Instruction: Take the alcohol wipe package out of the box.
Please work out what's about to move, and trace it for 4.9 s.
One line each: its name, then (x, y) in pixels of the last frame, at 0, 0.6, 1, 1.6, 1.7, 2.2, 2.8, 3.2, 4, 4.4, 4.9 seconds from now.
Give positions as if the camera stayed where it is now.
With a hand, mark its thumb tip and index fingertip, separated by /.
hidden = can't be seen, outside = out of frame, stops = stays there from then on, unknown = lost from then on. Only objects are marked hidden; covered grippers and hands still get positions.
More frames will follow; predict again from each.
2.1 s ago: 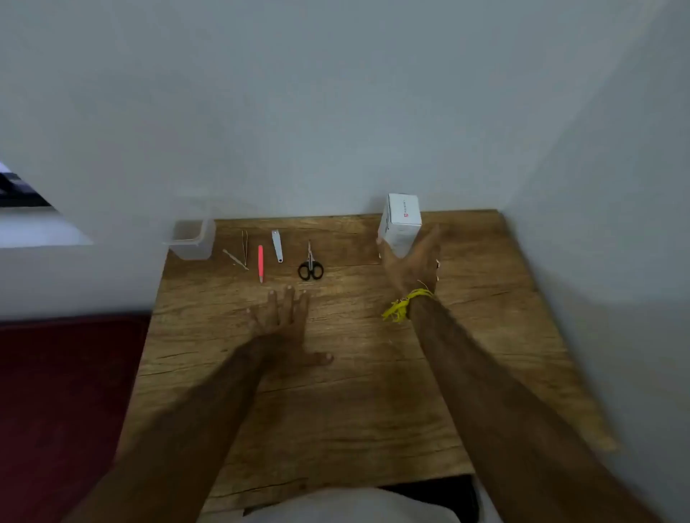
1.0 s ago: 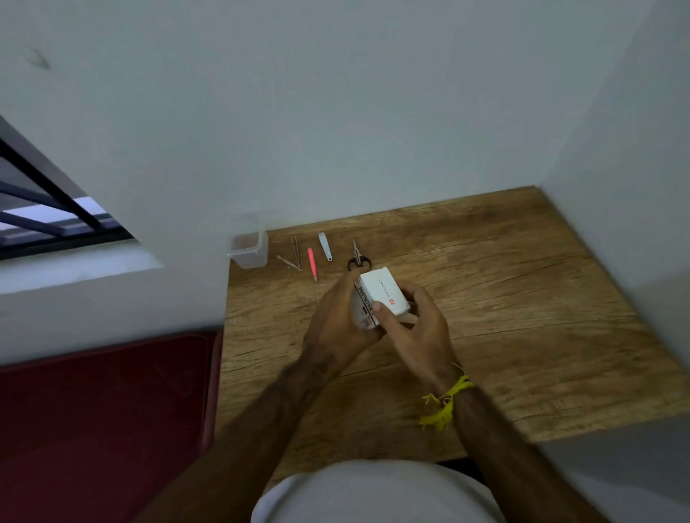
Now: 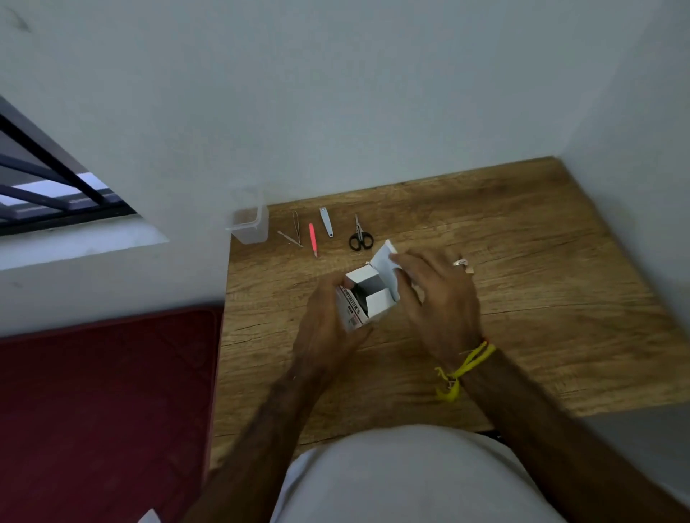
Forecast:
white cardboard box: (362, 298) (349, 290) (364, 293) (374, 293) (375, 298) (361, 286) (359, 287) (368, 297) (370, 288) stops
green wipe packet: hidden hidden hidden hidden hidden (366, 274) (384, 246) (426, 242) (386, 261) (384, 260) (404, 263)
left hand: (379, 324)/(353, 281) (365, 314)/(336, 262) (378, 316)/(360, 262) (386, 317)/(369, 266) (387, 320)/(371, 269) (385, 308)/(348, 254) (379, 315)/(346, 257) (379, 306)/(363, 270) (395, 316)/(346, 258) (394, 312)/(343, 257) (394, 311)/(340, 262)
right hand: (397, 273)/(392, 255) (380, 279)/(374, 276) (369, 295)/(360, 287) (382, 294)/(382, 277) (382, 294)/(384, 281) (375, 275)/(379, 271) (398, 234)/(403, 230) (443, 244)/(446, 237) (376, 293)/(377, 272) (372, 293)/(370, 279) (366, 307)/(393, 272)

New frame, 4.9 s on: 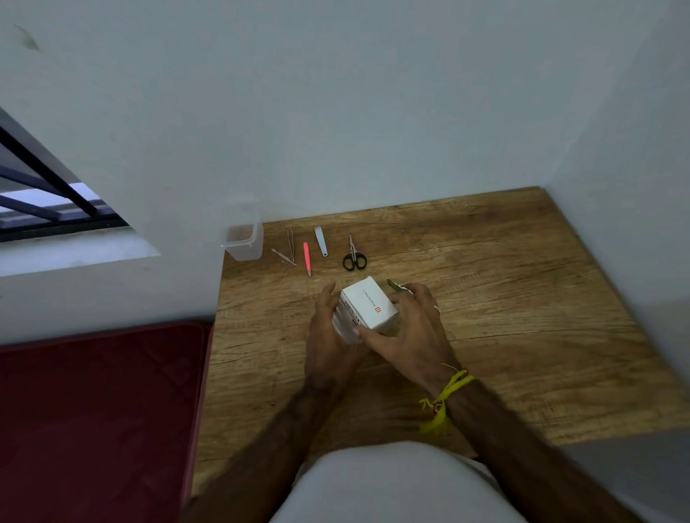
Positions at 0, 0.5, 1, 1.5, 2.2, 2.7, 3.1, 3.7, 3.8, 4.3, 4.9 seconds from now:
white cardboard box: (364, 308) (413, 256) (419, 203) stops
green wipe packet: (398, 287) (455, 236) (450, 177) (450, 180) (440, 235) (359, 338) (342, 338) (339, 329) (338, 327) (337, 332) (346, 334)
left hand: (387, 334)/(335, 283) (373, 340)/(313, 281) (372, 338)/(315, 279) (372, 338)/(314, 280) (364, 333)/(322, 282) (372, 362)/(349, 311) (357, 359)/(334, 310) (358, 343)/(333, 303) (357, 342)/(332, 303) (356, 347)/(336, 305) (366, 351)/(341, 312)
right hand: (359, 329)/(387, 295) (401, 256)/(439, 239) (407, 196)/(441, 192) (409, 198)/(442, 195) (410, 256)/(432, 238) (372, 340)/(373, 327) (357, 331)/(352, 329) (354, 323)/(350, 317) (352, 320)/(347, 315) (346, 332)/(343, 325) (365, 322)/(362, 312)

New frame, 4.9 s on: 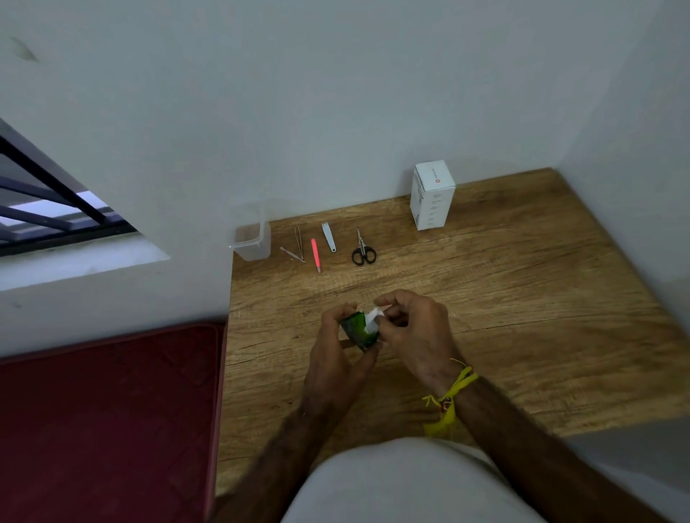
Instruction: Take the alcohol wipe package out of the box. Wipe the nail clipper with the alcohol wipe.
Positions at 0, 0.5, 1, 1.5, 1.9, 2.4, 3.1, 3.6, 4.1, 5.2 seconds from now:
green wipe packet: (359, 330) (340, 342) (291, 337) stops
white alcohol wipe: (373, 319) (376, 299) (372, 314) (385, 278) (393, 266) (394, 266) (392, 264) (402, 308) (390, 327) (376, 319)
silver and yellow nail clipper: (329, 237) (329, 237) (329, 237) (329, 237) (329, 237) (339, 257) (357, 293) (353, 335) (363, 342) (366, 347)
left hand: (381, 347)/(353, 308) (353, 358)/(330, 331) (292, 342)/(261, 321) (298, 345)/(272, 326) (332, 307)/(327, 297) unknown
right hand: (378, 317)/(374, 308) (382, 305)/(379, 297) (374, 316)/(375, 312) (386, 276)/(390, 274) (396, 265)/(399, 265) (398, 265)/(400, 267) (395, 264)/(397, 264) (400, 309)/(400, 308) (393, 324)/(394, 299) (379, 322)/(376, 319)

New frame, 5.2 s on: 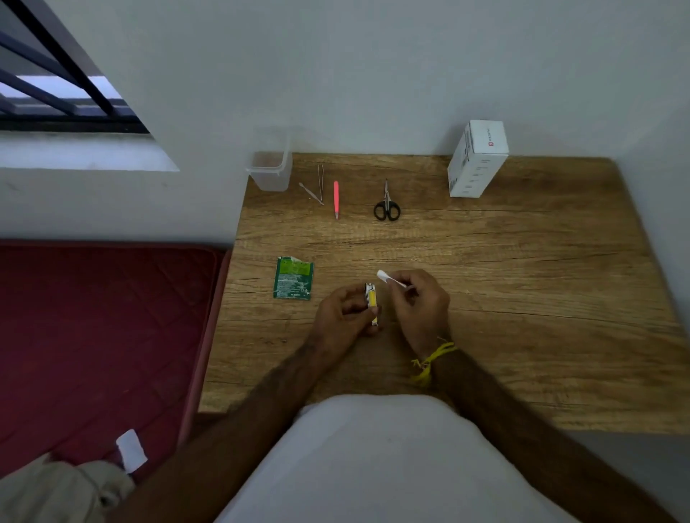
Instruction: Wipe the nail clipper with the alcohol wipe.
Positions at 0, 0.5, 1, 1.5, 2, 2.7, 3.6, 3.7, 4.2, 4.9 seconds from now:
white alcohol wipe: (389, 279) (370, 281) (374, 281) (375, 290) (375, 292) (374, 297) (376, 299) (377, 304) (377, 312) (376, 318)
left hand: (377, 313)/(370, 291) (377, 315)/(374, 297) (377, 315)/(373, 298) (376, 327)/(374, 297) (377, 326)/(373, 298) (378, 326)/(375, 297) (377, 329)/(376, 297) (377, 330)/(377, 297) (378, 330)/(374, 297) (365, 300)/(372, 298)
right hand: (391, 283)/(390, 279) (384, 291)/(378, 279) (383, 297)/(377, 282) (383, 299)/(376, 288) (383, 301)/(376, 289) (383, 307)/(375, 295) (384, 311)/(373, 299) (386, 313)/(373, 299) (386, 316)/(374, 303) (386, 324)/(374, 313)

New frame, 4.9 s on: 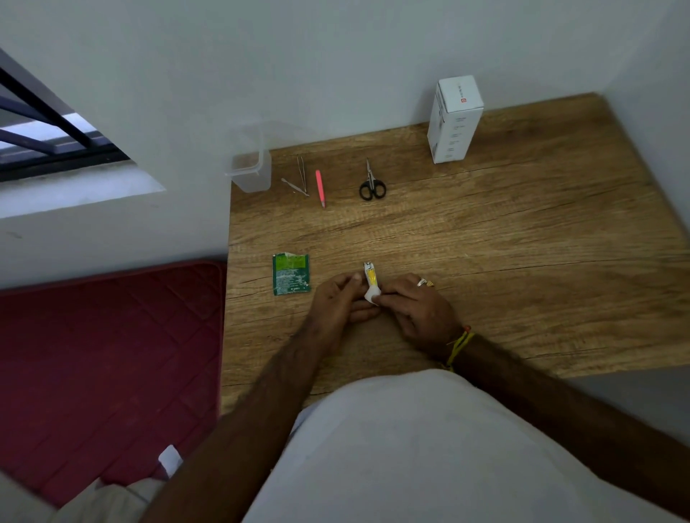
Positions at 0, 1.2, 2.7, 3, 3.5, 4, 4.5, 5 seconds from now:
white alcohol wipe: (373, 295) (373, 279) (391, 263) stops
silver and yellow nail clipper: (372, 283) (373, 281) (368, 276) (373, 277) (379, 293) (375, 281) (368, 273) (342, 243)
left hand: (363, 281)/(371, 279) (366, 276)/(371, 276) (377, 295)/(363, 258) (379, 298)/(367, 257) (380, 314)/(384, 281) (379, 296)/(373, 268) (371, 288)/(361, 254) (336, 242)/(324, 231)
right hand: (388, 301)/(375, 293) (389, 290)/(373, 277) (375, 280)/(376, 274) (377, 281)/(379, 276) (393, 247)/(386, 240) (375, 250)/(390, 240) (369, 274)/(372, 268) (381, 281)/(383, 279)

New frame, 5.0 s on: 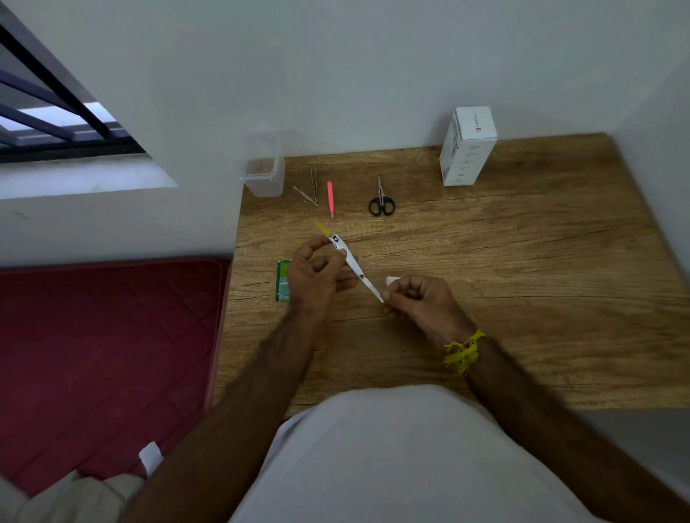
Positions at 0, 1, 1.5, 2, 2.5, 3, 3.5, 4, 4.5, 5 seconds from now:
white alcohol wipe: (392, 281) (406, 271) (379, 263) (368, 291) (373, 294) (373, 294) (374, 299) (371, 306) (374, 309) (373, 319)
silver and yellow nail clipper: (348, 257) (375, 305) stops
left hand: (343, 255)/(332, 243) (374, 305)/(367, 279) (375, 314)/(367, 283) (378, 310)/(366, 282) (378, 316)/(368, 282) (379, 318)/(369, 283) (377, 324)/(368, 282) (376, 326)/(369, 282) (374, 324)/(370, 282) (367, 295)/(372, 281)
right hand: (383, 298)/(385, 296) (410, 271)/(415, 261) (387, 269)/(381, 261) (382, 298)/(375, 289) (382, 298)/(375, 289) (383, 302)/(377, 292) (382, 309)/(375, 297) (384, 313)/(377, 300) (387, 315)/(379, 304) (387, 320)/(379, 310)

